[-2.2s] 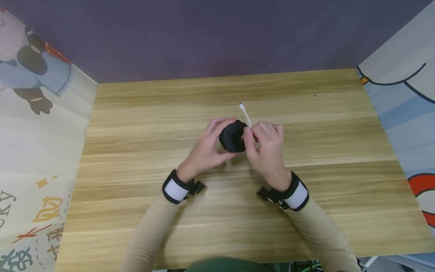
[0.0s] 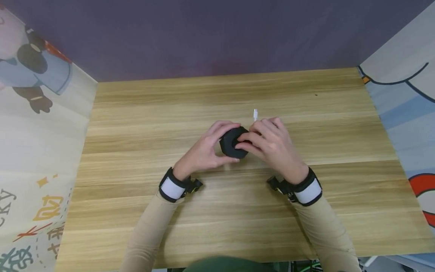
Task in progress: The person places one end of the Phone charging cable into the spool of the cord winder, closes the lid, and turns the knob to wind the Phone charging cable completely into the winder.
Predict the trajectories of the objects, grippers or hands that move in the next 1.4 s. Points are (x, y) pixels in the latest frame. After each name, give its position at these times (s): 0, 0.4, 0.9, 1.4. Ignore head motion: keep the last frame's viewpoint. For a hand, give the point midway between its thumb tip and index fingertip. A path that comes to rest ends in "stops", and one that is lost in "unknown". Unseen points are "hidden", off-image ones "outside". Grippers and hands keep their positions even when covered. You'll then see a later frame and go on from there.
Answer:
white phone charging cable: (256, 116) (261, 116) (266, 117) (265, 118)

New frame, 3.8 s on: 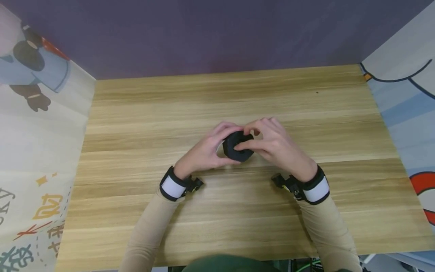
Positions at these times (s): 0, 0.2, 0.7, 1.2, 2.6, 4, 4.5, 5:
black hexagonal cord winder: (237, 146) (238, 148) (238, 154) (237, 151) (234, 141) (234, 135) stops
left hand: (243, 146) (245, 148) (245, 155) (244, 152) (241, 142) (240, 136) stops
right hand: (244, 148) (245, 149) (245, 155) (246, 151) (242, 140) (245, 135) (244, 134) (241, 137)

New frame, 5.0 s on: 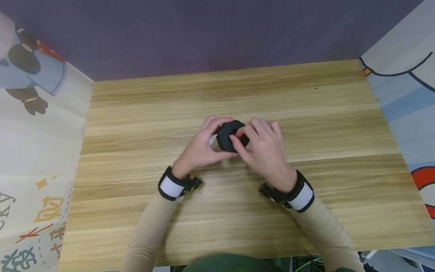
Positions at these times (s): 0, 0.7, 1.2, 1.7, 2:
black hexagonal cord winder: (231, 136) (233, 145) (233, 145) (233, 142) (233, 140)
left hand: (236, 138) (236, 145) (233, 142) (228, 136) (224, 131)
right hand: (239, 136) (234, 144) (234, 146) (235, 143) (235, 141)

